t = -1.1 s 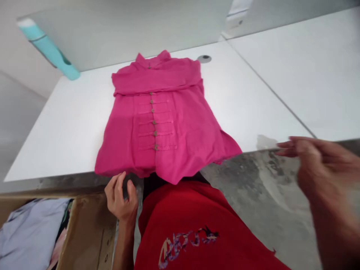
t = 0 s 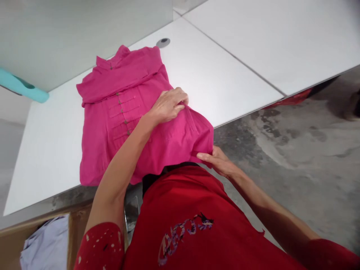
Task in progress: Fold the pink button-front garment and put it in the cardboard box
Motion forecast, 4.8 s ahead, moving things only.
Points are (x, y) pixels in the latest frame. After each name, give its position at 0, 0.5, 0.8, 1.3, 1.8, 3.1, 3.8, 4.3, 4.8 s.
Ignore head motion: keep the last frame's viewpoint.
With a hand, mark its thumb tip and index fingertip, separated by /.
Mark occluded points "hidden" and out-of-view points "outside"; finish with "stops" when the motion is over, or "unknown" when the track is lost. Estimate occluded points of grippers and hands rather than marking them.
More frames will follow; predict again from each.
pink button-front garment: (138, 120) (141, 117) (138, 123) (137, 130) (143, 122) (146, 116) (146, 115) stops
left hand: (181, 105)/(186, 107) (141, 139)/(146, 140) (154, 180)/(153, 173) (146, 181)/(155, 175) (162, 178)/(165, 180) (123, 181)/(119, 173) (99, 185)/(103, 184) (87, 188)/(96, 190) (87, 191)/(96, 190)
right hand: (196, 155)/(193, 152) (194, 167)/(195, 162) (196, 164)/(201, 162) (195, 161)/(199, 156) (194, 161)/(198, 155) unknown

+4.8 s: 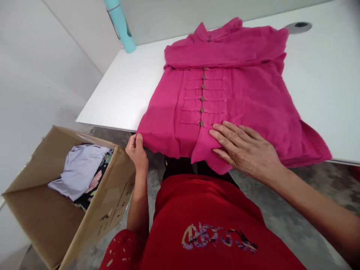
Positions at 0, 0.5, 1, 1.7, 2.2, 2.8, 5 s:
pink button-front garment: (225, 96) (233, 98) (232, 97) (231, 98) (227, 97) (224, 99) (229, 101)
left hand: (138, 135)/(143, 139) (152, 139)/(156, 143) (147, 139)/(149, 138) (156, 137)/(158, 139) (195, 139)/(195, 134) (211, 140)/(212, 139) (161, 149)/(160, 145)
right hand: (215, 149)/(209, 130) (234, 152)/(228, 132) (233, 152)/(230, 133) (232, 152)/(225, 133) (221, 131)/(228, 122) (222, 126)/(225, 128) (275, 175)/(285, 165)

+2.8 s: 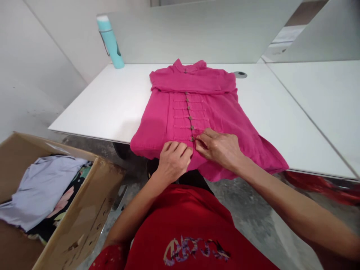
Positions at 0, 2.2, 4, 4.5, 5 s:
pink button-front garment: (198, 119) (202, 120) (203, 122) (196, 129) (196, 133)
left hand: (189, 152)/(190, 151) (145, 160)/(144, 156) (136, 171)/(144, 166) (139, 172)/(141, 166) (148, 180)/(144, 171)
right hand: (198, 140)/(200, 142) (238, 182)/(244, 173) (261, 193)/(261, 195) (239, 196)/(242, 203) (260, 187)/(257, 190)

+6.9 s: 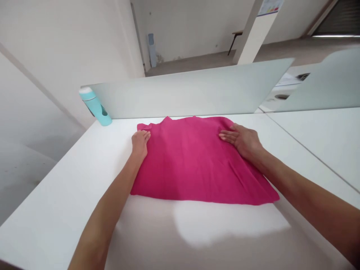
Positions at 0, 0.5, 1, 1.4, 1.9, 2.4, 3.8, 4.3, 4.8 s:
pink button-front garment: (192, 161) (195, 165) (196, 170) (195, 170) (194, 167) (189, 159) (196, 184) (198, 184) (199, 187)
left hand: (147, 131)/(146, 129) (151, 129)/(143, 119) (148, 130)/(150, 130) (147, 124)/(148, 126) (144, 125)/(146, 124) (173, 168)/(174, 153) (142, 186)/(130, 170) (130, 180)/(119, 161) (178, 149)/(179, 144)
right hand: (229, 126)/(229, 128) (212, 124)/(214, 117) (209, 125)/(207, 126) (214, 122)/(212, 122) (209, 123)/(208, 121) (213, 158)/(209, 142) (298, 210)/(265, 172) (257, 168)/(266, 156) (248, 185)/(269, 199)

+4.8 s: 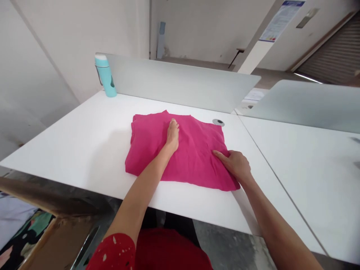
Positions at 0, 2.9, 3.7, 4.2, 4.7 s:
pink button-front garment: (181, 152) (157, 144) (154, 146) stops
left hand: (172, 121)/(173, 121) (148, 148)/(139, 137) (129, 155)/(129, 139) (131, 138)/(128, 138) (136, 122)/(138, 124)
right hand: (212, 150)/(222, 160) (152, 186)/(148, 170) (153, 184)/(149, 176) (169, 143)/(171, 144) (173, 141)/(172, 141)

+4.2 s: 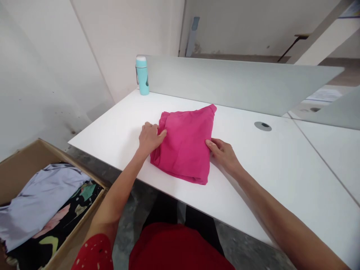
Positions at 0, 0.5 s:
left hand: (164, 131)/(160, 132) (169, 117)/(169, 120)

